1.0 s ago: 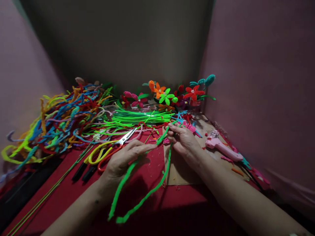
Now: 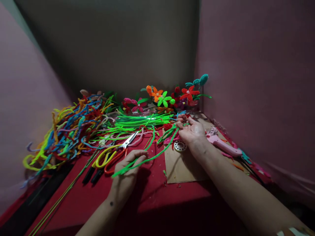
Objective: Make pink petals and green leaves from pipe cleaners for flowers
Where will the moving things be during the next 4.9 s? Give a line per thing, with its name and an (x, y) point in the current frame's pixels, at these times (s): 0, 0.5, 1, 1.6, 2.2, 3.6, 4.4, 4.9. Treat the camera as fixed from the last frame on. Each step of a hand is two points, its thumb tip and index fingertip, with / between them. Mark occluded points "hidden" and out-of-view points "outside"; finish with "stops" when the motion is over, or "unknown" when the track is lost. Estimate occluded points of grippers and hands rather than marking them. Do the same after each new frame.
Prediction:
green pipe cleaner strands: (145, 156) (143, 150) (147, 141) (153, 140) (160, 142) (167, 137) (163, 142) (161, 150)
left hand: (146, 155)/(147, 153) (139, 156)/(144, 153) (150, 149)/(150, 146) (153, 143)/(150, 140) (152, 152)/(149, 147) (175, 132)/(176, 131) (166, 132)/(168, 137) (170, 169)/(171, 178)
right hand: (187, 118)/(186, 115) (196, 113)/(197, 110) (176, 125)/(177, 123) (160, 135)/(159, 131) (165, 123)/(160, 121) (163, 130)/(166, 133) (163, 129)/(164, 132) (158, 124)/(161, 123)

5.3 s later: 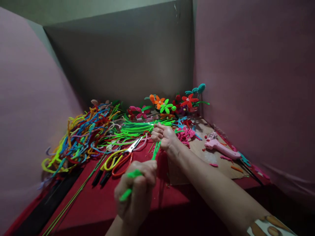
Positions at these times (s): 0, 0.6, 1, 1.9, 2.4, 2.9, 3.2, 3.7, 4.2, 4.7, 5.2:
green pipe cleaner strands: (156, 152) (153, 149) (154, 147) (161, 144) (151, 132) (144, 134) (143, 140) (146, 142) (152, 142) stops
left hand: (148, 175)/(155, 183) (121, 160)/(141, 163) (125, 159)/(139, 164) (140, 151)/(144, 148) (155, 133)/(151, 137) (145, 127)/(140, 131) (144, 130)/(139, 134) (147, 135)/(143, 137) (152, 136)/(149, 139) (151, 136)/(153, 139) (154, 140)/(155, 142)
right hand: (157, 124)/(159, 125) (161, 122)/(166, 125) (165, 118)/(168, 121) (168, 103)/(169, 110) (158, 112)/(157, 117) (148, 145)/(147, 151) (142, 152)/(141, 161) (146, 147)/(146, 149) (152, 143)/(151, 145) (156, 140)/(156, 143) (154, 142)/(154, 145)

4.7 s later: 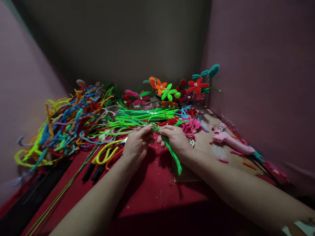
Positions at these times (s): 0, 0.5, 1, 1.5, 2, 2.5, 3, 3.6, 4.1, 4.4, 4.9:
green pipe cleaner strands: (157, 131) (155, 131) (155, 133) (153, 133) (155, 134) (154, 138) (156, 133) (155, 131) (154, 132) (153, 132) (153, 136)
left hand: (152, 126)/(154, 130) (155, 131)/(156, 134) (154, 132)/(155, 137) (155, 135)/(152, 140) (156, 133)/(153, 139) (154, 137)/(155, 138) (156, 137)/(147, 142) (156, 133)/(153, 136) (155, 134)/(151, 139) (156, 135)/(152, 139) (152, 134)/(150, 139)
right hand: (158, 131)/(158, 135) (156, 133)/(155, 137) (157, 136)/(157, 138) (158, 137)/(161, 144) (160, 136)/(163, 143) (158, 137)/(162, 142) (158, 144)/(159, 150) (159, 132)/(163, 140) (156, 135)/(163, 142) (157, 136)/(164, 143) (155, 137)/(155, 143)

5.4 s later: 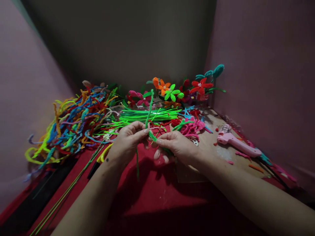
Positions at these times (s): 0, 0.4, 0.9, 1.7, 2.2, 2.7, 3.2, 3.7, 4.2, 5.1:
green pipe cleaner strands: (152, 136) (151, 140) (153, 140) (156, 148) (157, 147) (159, 149) (159, 150) (160, 149) (164, 154) (158, 149)
left hand: (152, 131)/(148, 132) (151, 133)/(146, 133) (153, 135)/(150, 136) (157, 143)/(155, 144) (157, 141)/(156, 142) (157, 139)/(156, 141) (157, 137)/(158, 138) (157, 139)/(155, 141) (161, 139)/(160, 137) (154, 133)/(153, 136)
right hand: (155, 142)/(155, 149) (157, 145)/(156, 152) (152, 144)/(153, 151) (158, 135)/(155, 134) (161, 140)/(158, 144) (157, 143)/(157, 146) (157, 143)/(160, 142) (157, 143)/(161, 141) (158, 141)/(162, 142) (156, 153)/(154, 153)

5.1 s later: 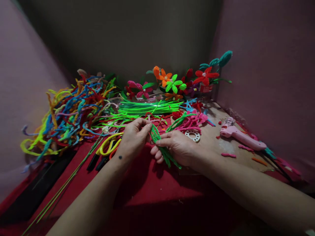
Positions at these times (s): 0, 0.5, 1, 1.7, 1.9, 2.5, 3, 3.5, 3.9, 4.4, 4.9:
green pipe cleaner strands: (158, 141) (156, 140) (154, 138) (157, 136) (155, 138) (155, 137) (160, 141) (164, 146) (166, 145) (167, 146) (156, 142)
left hand: (154, 125)/(153, 128) (154, 125)/(150, 129) (152, 122)/(148, 128) (153, 121)/(149, 128) (152, 121)/(146, 130) (149, 119)/(147, 123) (155, 122)/(153, 127) (158, 126)/(154, 131) (156, 125)/(154, 129) (156, 127)/(153, 132) (153, 123)/(149, 129)
right hand: (156, 145)/(154, 145) (154, 146)/(152, 146) (153, 143)/(153, 151) (157, 142)/(157, 146) (155, 143)/(155, 149) (155, 142)/(155, 150) (153, 140)/(152, 143) (152, 136)/(153, 143) (154, 138)/(158, 144) (155, 141)/(158, 147) (152, 143)/(155, 153)

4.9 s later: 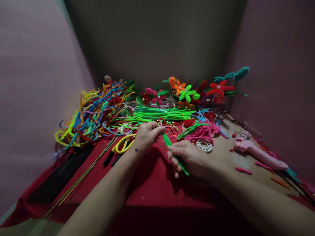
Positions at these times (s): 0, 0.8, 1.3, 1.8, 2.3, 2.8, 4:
green pipe cleaner strands: (170, 146) (172, 144) (171, 138) (171, 138) (170, 138) (169, 140) (167, 140)
left hand: (168, 128)/(164, 133) (171, 128)/(161, 137) (169, 127)/(160, 135) (175, 132)/(166, 137) (173, 129)/(162, 133) (169, 128)/(160, 131) (161, 123)/(157, 129)

